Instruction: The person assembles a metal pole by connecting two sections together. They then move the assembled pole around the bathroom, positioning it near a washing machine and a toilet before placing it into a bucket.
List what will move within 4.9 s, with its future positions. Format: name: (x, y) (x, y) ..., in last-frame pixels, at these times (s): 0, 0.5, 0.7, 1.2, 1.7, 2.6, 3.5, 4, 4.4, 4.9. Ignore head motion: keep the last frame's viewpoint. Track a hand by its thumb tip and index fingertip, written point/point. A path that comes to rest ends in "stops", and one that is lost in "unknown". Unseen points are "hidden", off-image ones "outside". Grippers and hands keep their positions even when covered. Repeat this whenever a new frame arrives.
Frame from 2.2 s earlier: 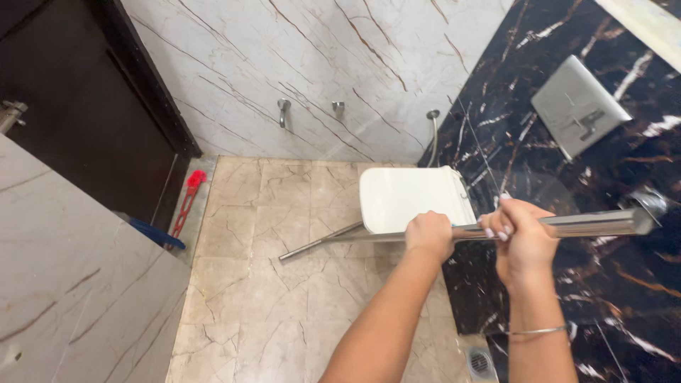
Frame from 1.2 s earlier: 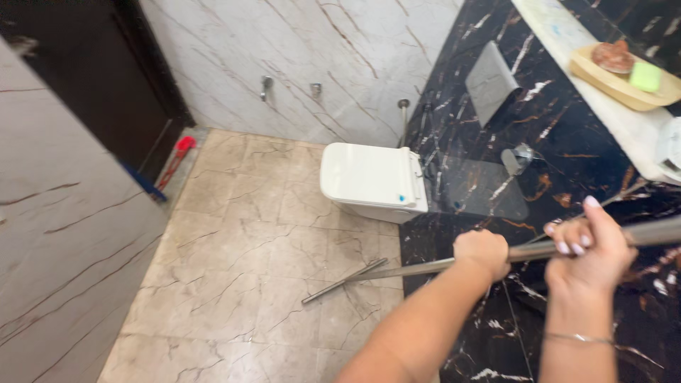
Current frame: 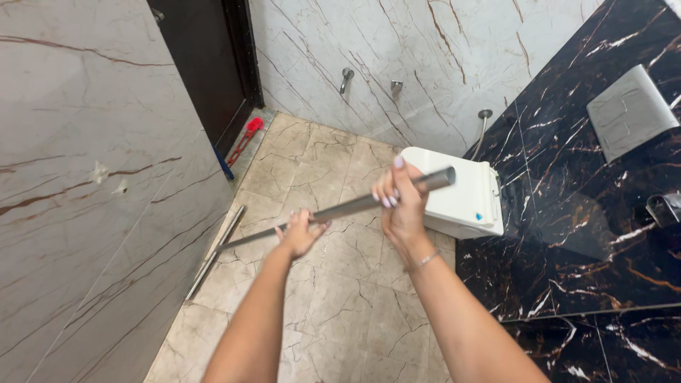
steel floor squeegee with long handle: (314, 218) (441, 231) (529, 251) (635, 323) (593, 261) (538, 327) outside (349, 311) (299, 306) (461, 346)
left hand: (330, 225)/(316, 223) (449, 242)/(437, 227) (542, 262)/(525, 247) (655, 340)/(631, 316) (553, 273)/(559, 266) (517, 330)/(509, 317) outside (345, 307)/(342, 292) (312, 296)/(293, 289) (441, 323)/(439, 321)
right hand: (400, 157)/(399, 189) (612, 167)/(611, 203) outside outside outside outside outside (488, 292)/(494, 326) (414, 260)/(414, 310) outside

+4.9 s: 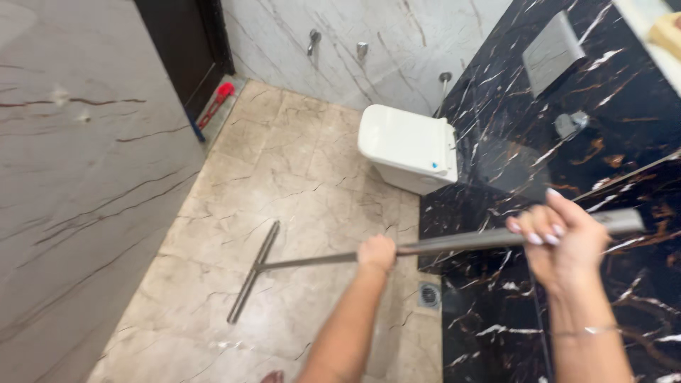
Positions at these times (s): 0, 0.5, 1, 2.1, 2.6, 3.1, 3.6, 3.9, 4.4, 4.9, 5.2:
steel floor squeegee with long handle: (396, 251) (597, 317) (574, 302) (237, 305) (465, 293) (650, 331) (587, 344) outside outside hidden hidden
left hand: (387, 248)/(386, 249) (598, 314)/(595, 312) (574, 315)/(556, 300) (259, 288)/(250, 288) (474, 285)/(463, 274) outside/(670, 323) (573, 329)/(542, 297) outside outside outside outside
right hand: (557, 193)/(567, 230) outside outside (314, 251)/(322, 301) (643, 217)/(667, 264) outside outside unknown

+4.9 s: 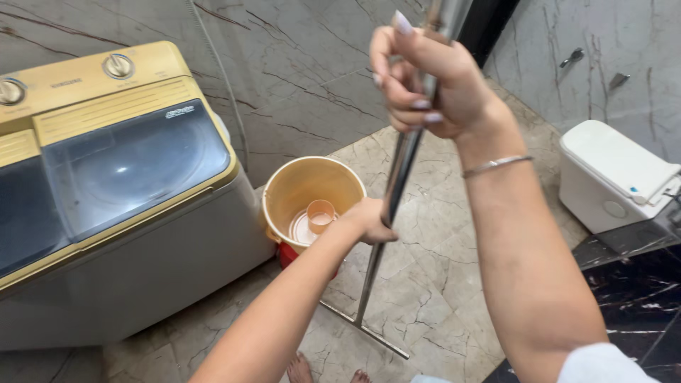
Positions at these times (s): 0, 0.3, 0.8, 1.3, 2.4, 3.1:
steel floor squeegee with long handle: (387, 213) (326, 211) (239, 208) (268, 190) (325, 156) (318, 168)
left hand: (394, 238)/(385, 231) (337, 228)/(328, 232) (276, 207)/(258, 225) (295, 198)/(289, 211) (336, 180)/(330, 188) (331, 174)/(324, 184)
right hand: (404, 27)/(396, 84) (291, 13)/(314, 63) (125, 64)/(189, 113) (204, 31)/(235, 75) (284, 3)/(312, 33) (375, 120)/(382, 124)

